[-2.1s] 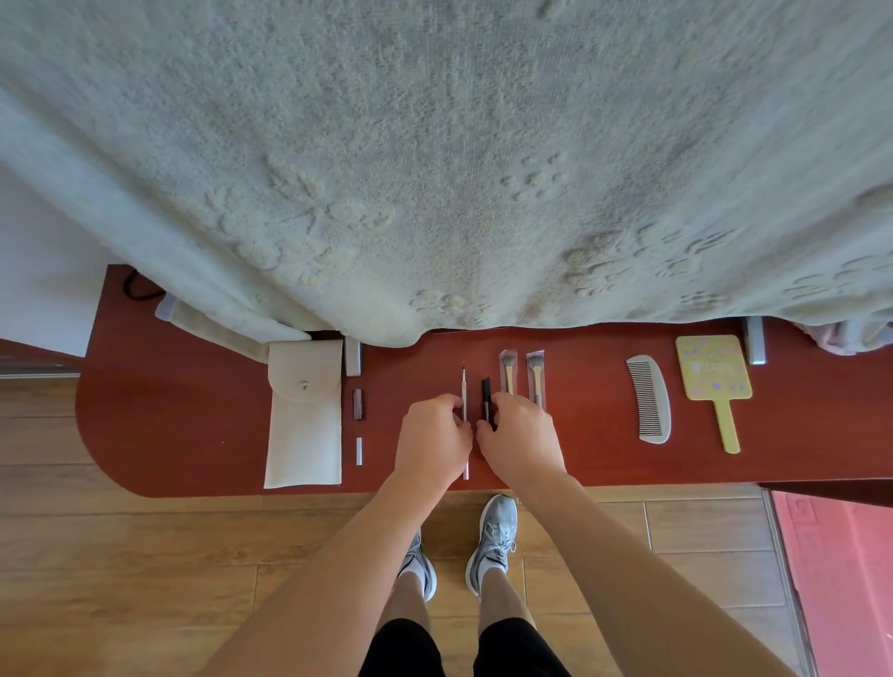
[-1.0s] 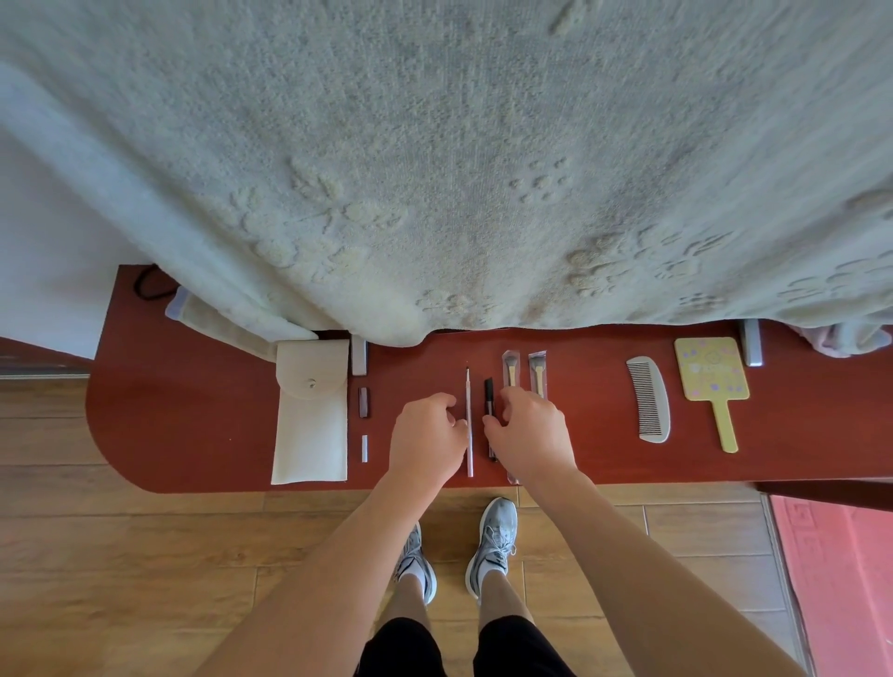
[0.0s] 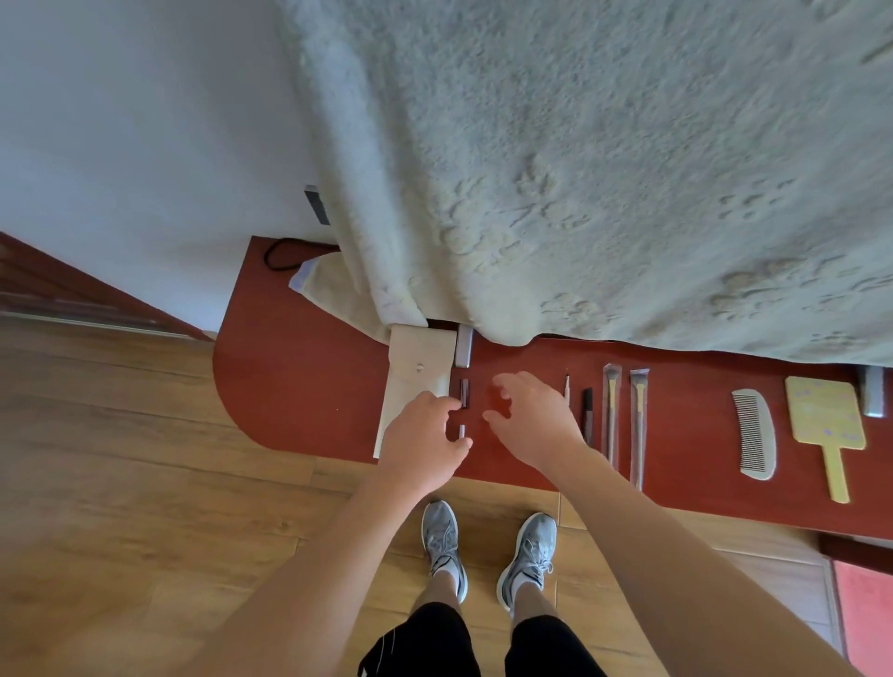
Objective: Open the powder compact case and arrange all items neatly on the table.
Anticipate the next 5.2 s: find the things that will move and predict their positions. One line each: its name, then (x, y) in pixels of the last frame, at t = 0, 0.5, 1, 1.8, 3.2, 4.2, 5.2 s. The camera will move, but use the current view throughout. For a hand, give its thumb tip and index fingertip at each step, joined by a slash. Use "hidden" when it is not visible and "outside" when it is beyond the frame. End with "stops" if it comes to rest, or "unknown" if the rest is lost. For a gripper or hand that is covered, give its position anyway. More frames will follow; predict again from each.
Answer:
short dark cap: (465, 394) (463, 393) (463, 392) (483, 394) (549, 402) stops
small silver cap: (462, 434) (460, 437) (461, 437) (473, 441) (546, 451) stops
left hand: (472, 428)/(462, 391) (469, 444)/(467, 408) (468, 444)/(466, 409) (478, 444)/(477, 416) (552, 455)/(550, 425) (551, 454)/(548, 423) (541, 450)/(533, 412)
right hand: (486, 404)/(492, 371) (465, 405)/(468, 362) (463, 402)/(462, 365) (483, 402)/(482, 368) (552, 410)/(546, 376) (552, 410)/(546, 377) (554, 410)/(555, 369)

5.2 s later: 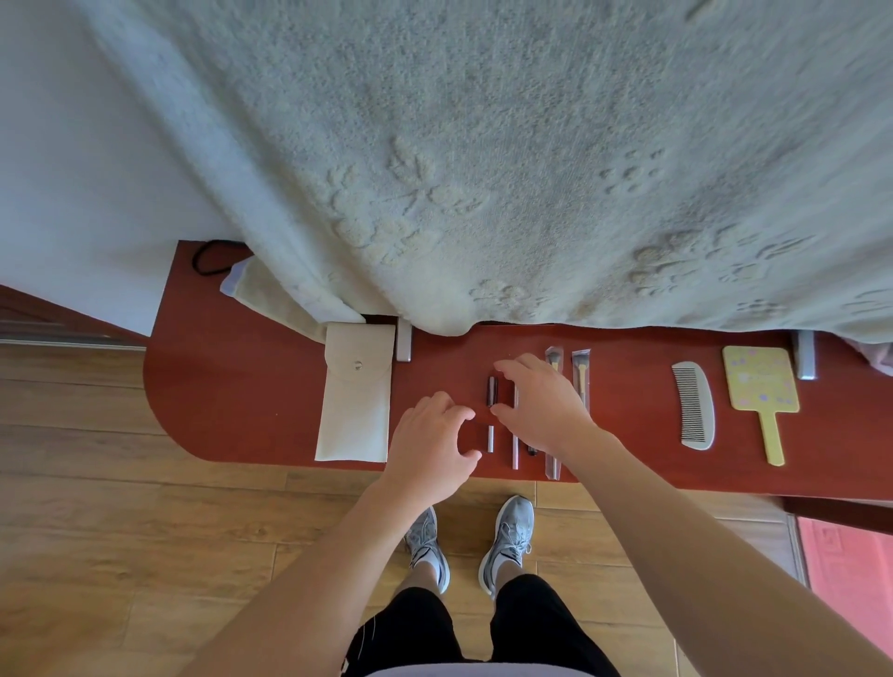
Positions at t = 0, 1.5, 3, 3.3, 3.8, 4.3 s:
cream snap pouch: (356, 392) (358, 393) (435, 406) (443, 408) stops
left hand: (483, 439)/(475, 401) (352, 413)/(334, 371) (424, 423)/(412, 382) (433, 427)/(420, 386) stops
right hand: (494, 398)/(495, 356) (432, 436)/(436, 384) (495, 422)/(503, 369) (546, 431)/(556, 377) (610, 447)/(608, 390) (605, 450)/(611, 395)

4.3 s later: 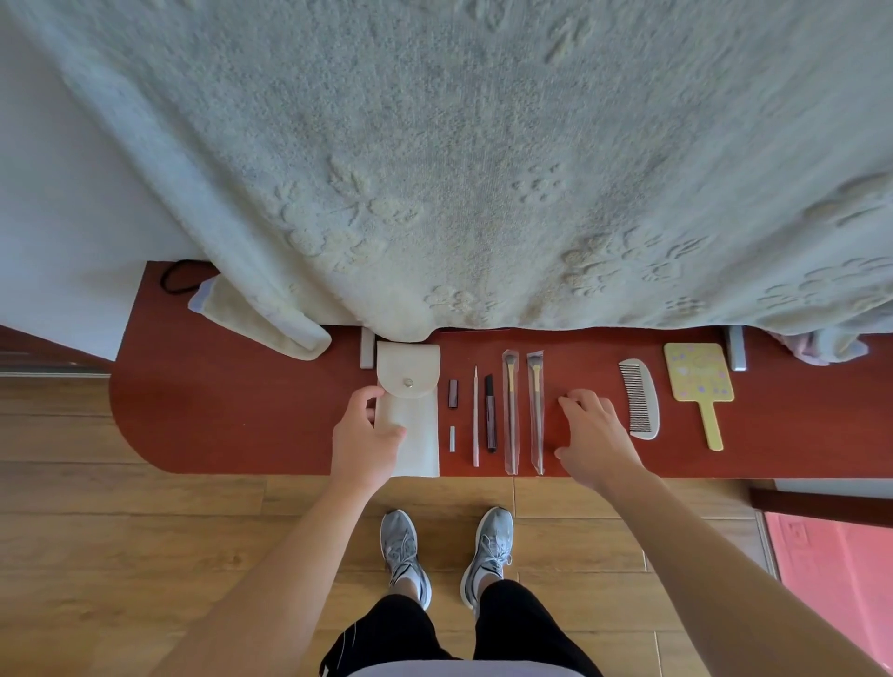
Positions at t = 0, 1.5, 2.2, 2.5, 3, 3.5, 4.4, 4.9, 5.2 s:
left hand: (399, 427)/(384, 390) (422, 428)/(415, 378) (419, 430)/(415, 378) (419, 430)/(415, 379) (419, 430)/(415, 379) (430, 425)/(412, 375) (544, 400)/(528, 353) (658, 412)/(633, 363) (673, 418)/(649, 375)
right hand: (559, 443)/(563, 392) (560, 440)/(564, 389) (561, 441)/(564, 390) (561, 442)/(565, 391) (562, 441)/(565, 390) (562, 441)/(565, 392) (607, 408)/(623, 366) (703, 416)/(714, 383) (716, 422)/(724, 394)

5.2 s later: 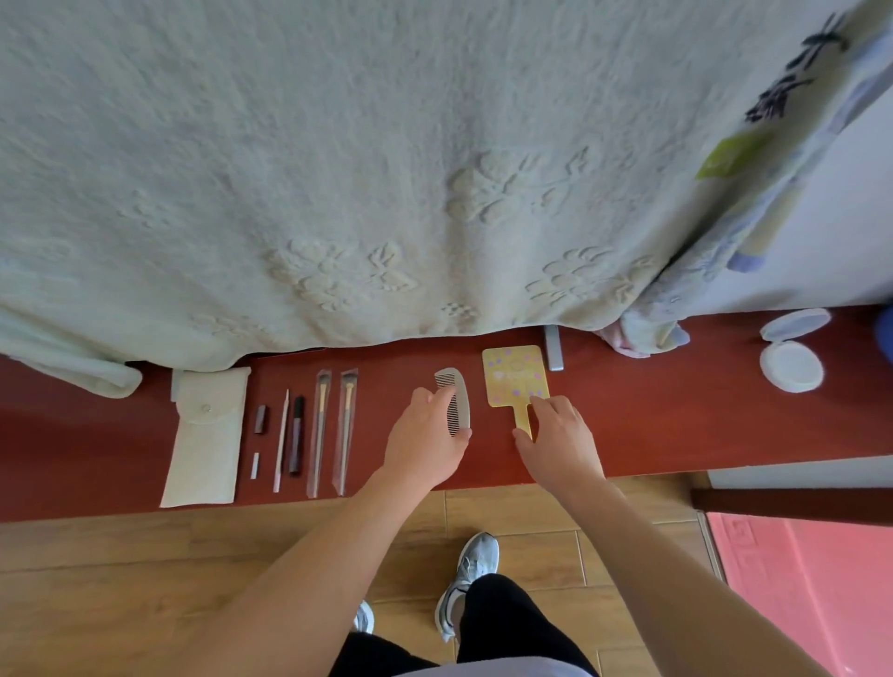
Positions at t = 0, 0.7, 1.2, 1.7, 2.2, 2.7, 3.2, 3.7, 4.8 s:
white comb: (455, 405) (456, 407) (435, 412) (405, 415) (393, 415) (385, 415) stops
yellow hand mirror: (516, 388) (517, 387) (512, 385) (480, 387) (458, 389) (443, 394) (438, 396) stops
left hand: (469, 424)/(452, 382) (472, 427)/(459, 391) (450, 432)/(436, 392) (421, 433)/(405, 393) (408, 432)/(392, 392) (401, 434)/(385, 395) stops
right hand: (518, 425)/(533, 395) (517, 425)/(521, 403) (512, 428)/(516, 405) (481, 430)/(486, 403) (461, 432)/(464, 404) (446, 436)/(448, 409) (440, 439)/(444, 411) stops

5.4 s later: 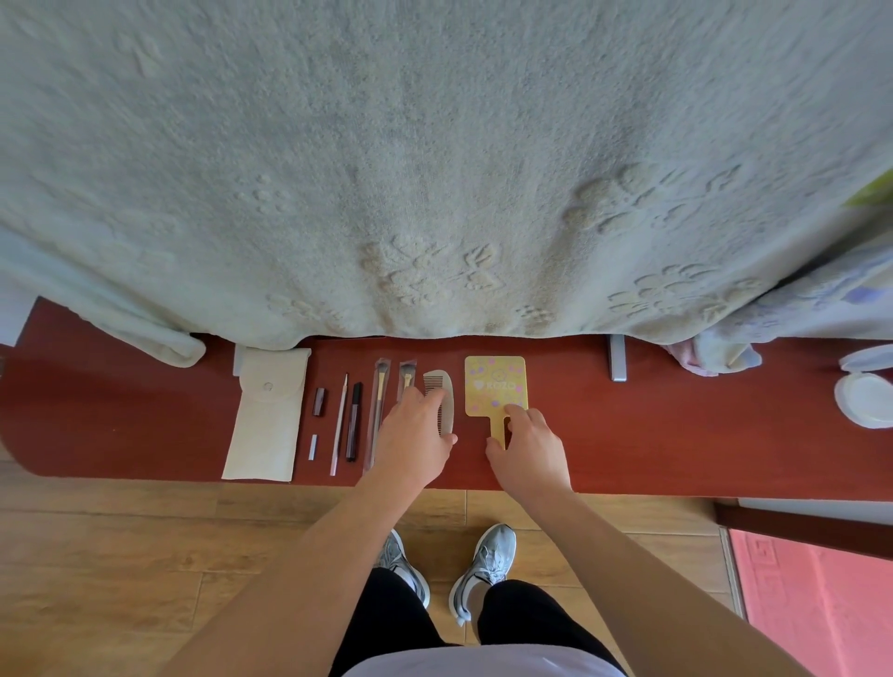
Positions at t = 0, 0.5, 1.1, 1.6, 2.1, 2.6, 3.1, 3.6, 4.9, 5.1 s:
left hand: (458, 431)/(441, 386) (453, 431)/(430, 379) (483, 434)/(462, 373) (528, 414)/(527, 384) (669, 458)/(656, 412) (841, 514)/(814, 467) outside/(866, 399) (876, 477)/(832, 409) (829, 481)/(805, 406) (827, 481)/(803, 407)
right hand: (494, 434)/(505, 407) (508, 432)/(519, 397) (547, 439)/(574, 395) (642, 455)/(652, 437) (834, 531)/(830, 497) outside outside outside (850, 424)/(882, 384) (849, 421)/(877, 385)

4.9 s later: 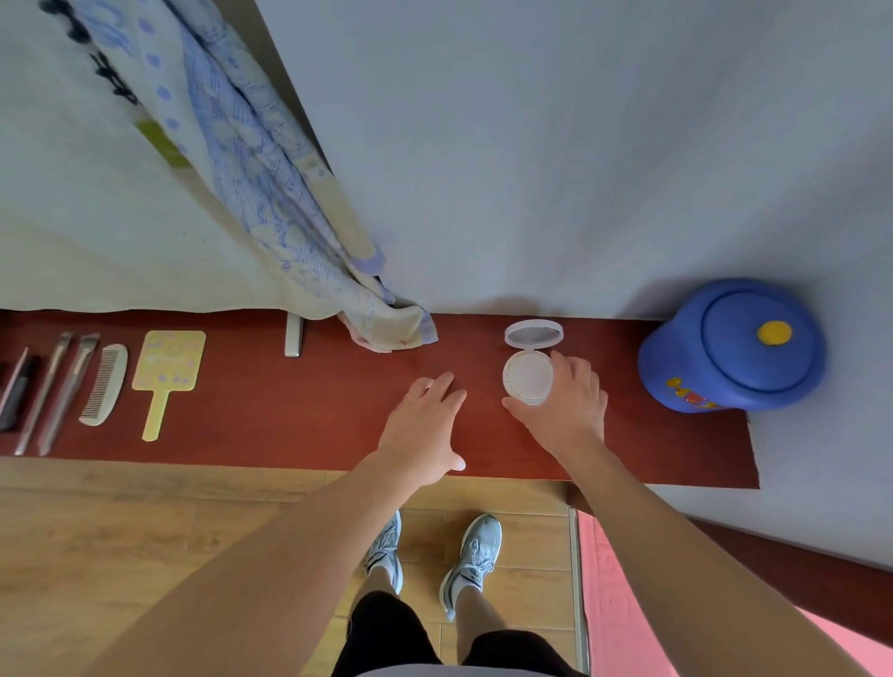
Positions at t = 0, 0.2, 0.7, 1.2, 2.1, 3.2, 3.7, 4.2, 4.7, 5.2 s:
white round powder compact: (530, 366) (530, 365) (519, 366) (474, 373) (322, 367) (246, 369) (237, 369) stops
left hand: (467, 456)/(463, 383) (465, 456)/(461, 383) (464, 456)/(461, 384) (396, 447)/(387, 385) (227, 443)/(236, 385) (220, 444)/(214, 397) (205, 443)/(207, 396) stops
right hand: (503, 401)/(549, 361) (504, 398)/(545, 362) (493, 400)/(537, 360) (448, 408)/(495, 363) (301, 406)/(348, 350) (222, 407)/(271, 360) (210, 405)/(264, 365) (209, 406)/(263, 366) (230, 415)/(258, 362) (225, 413)/(259, 362)

